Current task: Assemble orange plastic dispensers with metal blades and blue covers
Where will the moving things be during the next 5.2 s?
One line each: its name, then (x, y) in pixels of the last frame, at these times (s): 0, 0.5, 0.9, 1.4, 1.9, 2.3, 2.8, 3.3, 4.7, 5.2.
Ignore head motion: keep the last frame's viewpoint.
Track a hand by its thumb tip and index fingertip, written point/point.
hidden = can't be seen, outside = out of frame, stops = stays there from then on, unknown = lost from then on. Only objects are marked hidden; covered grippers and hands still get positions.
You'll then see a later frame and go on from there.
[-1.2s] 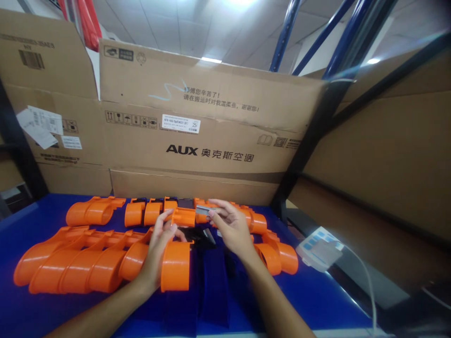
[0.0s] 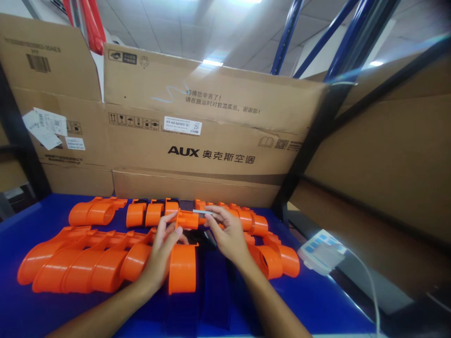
orange plastic tape dispenser: (183, 256) (183, 253) (182, 253) (186, 256) (173, 252) (174, 253) (179, 254) (185, 260) stops
metal blade: (201, 212) (198, 207) (197, 208) (189, 210) (181, 207) (182, 207) (183, 208) (183, 212) hidden hidden
black plastic insert: hidden hidden hidden hidden hidden (195, 244) (202, 216) (194, 216) (188, 216) (188, 216)
left hand: (180, 226)/(176, 213) (178, 222)/(173, 209) (177, 222)/(174, 209) (181, 225)/(178, 213) (171, 218)/(168, 210) (171, 221)/(169, 211) (174, 221)/(170, 210) (184, 228)/(178, 211) stops
right hand: (206, 214)/(204, 206) (209, 211)/(206, 207) (208, 215)/(203, 210) (202, 224)/(194, 212) (192, 242)/(193, 239) (192, 243)/(194, 243) (207, 220)/(205, 216) (205, 222)/(200, 213) (221, 233)/(226, 233) (220, 236)/(222, 233)

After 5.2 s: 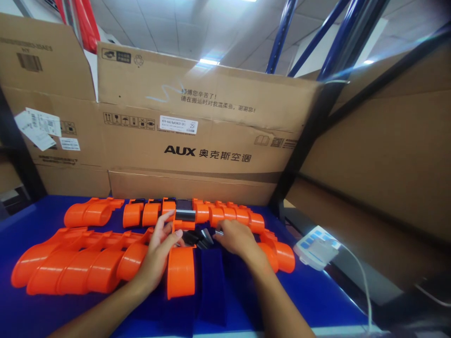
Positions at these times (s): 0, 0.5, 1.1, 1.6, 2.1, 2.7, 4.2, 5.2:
small blue plastic side cover: hidden hidden hidden (208, 217) (208, 221) (201, 220) (194, 224) (196, 228)
right hand: (217, 234)/(220, 231) (216, 232)/(206, 223) (209, 226)/(209, 225) (209, 219)/(211, 223) (206, 219)/(209, 214) (197, 220)/(198, 210) (193, 225)/(198, 230) (189, 232)/(197, 237)

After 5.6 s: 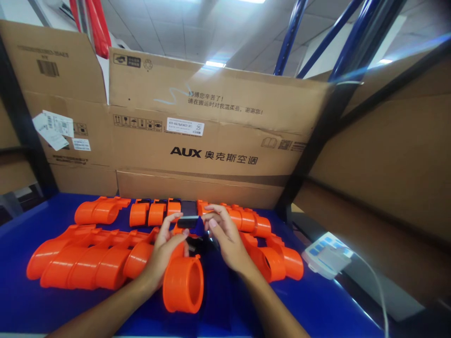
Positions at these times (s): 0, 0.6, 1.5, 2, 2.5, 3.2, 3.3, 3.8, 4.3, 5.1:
orange plastic tape dispenser: (183, 269) (185, 279) (168, 260) (170, 264) (187, 254) (193, 252) (195, 252) (198, 245) (198, 243) (188, 225)
small blue plastic side cover: (201, 225) (196, 235) (155, 213) (159, 216) (167, 218) (175, 220) (177, 222) (180, 225) (180, 227) hidden
blue plastic cover: hidden hidden hidden hidden (198, 219) (200, 224) (200, 223) (205, 226) (205, 226) (198, 231)
left hand: (187, 229)/(182, 213) (192, 239)/(197, 220) (153, 213)/(179, 220) (156, 217)/(184, 228) (170, 218)/(179, 206) (178, 223)/(180, 211) (179, 225)/(178, 211) (183, 226)/(175, 210) (182, 227)/(174, 209) (183, 228)/(171, 206)
right hand: (209, 220)/(204, 211) (200, 226)/(199, 219) (186, 254)/(179, 252) (178, 253)/(177, 256) (206, 218)/(209, 215) (205, 219)/(192, 216) (202, 221)/(193, 215) (200, 229)/(198, 213) (198, 230)/(196, 214) (193, 239)/(200, 210)

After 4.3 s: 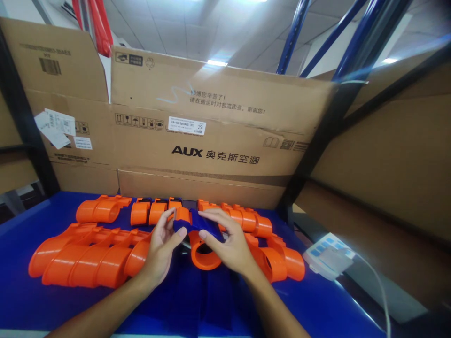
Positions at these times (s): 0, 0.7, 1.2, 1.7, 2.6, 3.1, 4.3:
orange plastic tape dispenser: (199, 243) (190, 224) (188, 224) (187, 224) (185, 222) (124, 198) (124, 212)
blue plastic cover: (206, 225) (200, 230) (199, 230) (198, 231) (198, 196) hidden hidden
left hand: (184, 226)/(176, 208) (184, 228)/(173, 205) (183, 227)/(171, 210) (182, 227)/(169, 208) (178, 241)/(191, 208) (119, 209)/(131, 188) (130, 285)/(162, 240)
right hand: (200, 230)/(197, 213) (195, 239)/(202, 210) (193, 241)/(200, 211) (192, 242)/(199, 212) (219, 215)/(198, 227) (228, 211)/(204, 218) (230, 209)/(207, 217)

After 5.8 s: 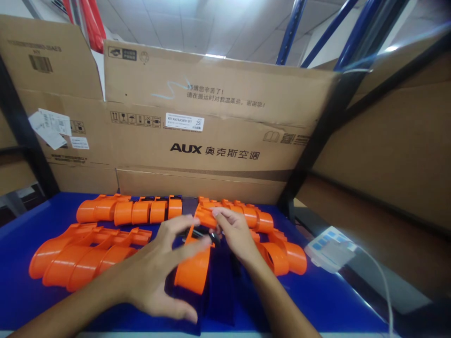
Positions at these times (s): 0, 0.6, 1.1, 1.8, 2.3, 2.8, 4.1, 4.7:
orange plastic tape dispenser: (195, 257) (170, 248) (167, 247) (167, 248) (170, 252) (178, 258) stops
metal blade: hidden hidden hidden (215, 227) (218, 219) (206, 213) (204, 213) (201, 211)
left hand: (190, 293)/(204, 235) (172, 213)/(174, 214) (167, 213)/(171, 213) (168, 215)/(167, 209) (173, 216)/(172, 207) (180, 222)/(176, 208) (178, 218)/(176, 208) (182, 220)/(179, 208)
right hand: (213, 208)/(207, 213) (197, 235)/(198, 236) (198, 243)/(197, 246) (214, 224)/(212, 223) (219, 212)/(218, 212) (213, 209)/(216, 208) (213, 210)/(216, 212) (209, 211)/(215, 209)

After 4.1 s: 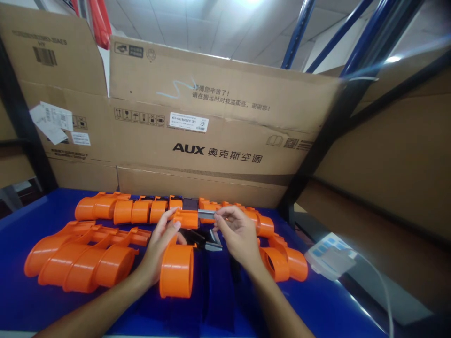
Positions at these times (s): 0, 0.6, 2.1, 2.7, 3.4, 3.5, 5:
orange plastic tape dispenser: (178, 258) (180, 261) (176, 259) (176, 258) (184, 268) (184, 268) (177, 265)
metal blade: (206, 215) (204, 213) (187, 210) (188, 210) hidden hidden hidden
black plastic insert: hidden hidden (199, 238) (205, 218) (194, 218) (193, 219) (190, 219)
left hand: (180, 220)/(177, 209) (183, 222)/(180, 209) (179, 217)/(177, 206) (180, 218)/(178, 207) (188, 229)/(184, 211) (188, 229)/(185, 211) (185, 225)/(182, 211)
right hand: (215, 212)/(219, 215) (212, 214)/(217, 212) (199, 239)/(203, 239) (210, 221)/(212, 222) (206, 225)/(203, 218) (205, 226)/(201, 220) (224, 232)/(224, 234)

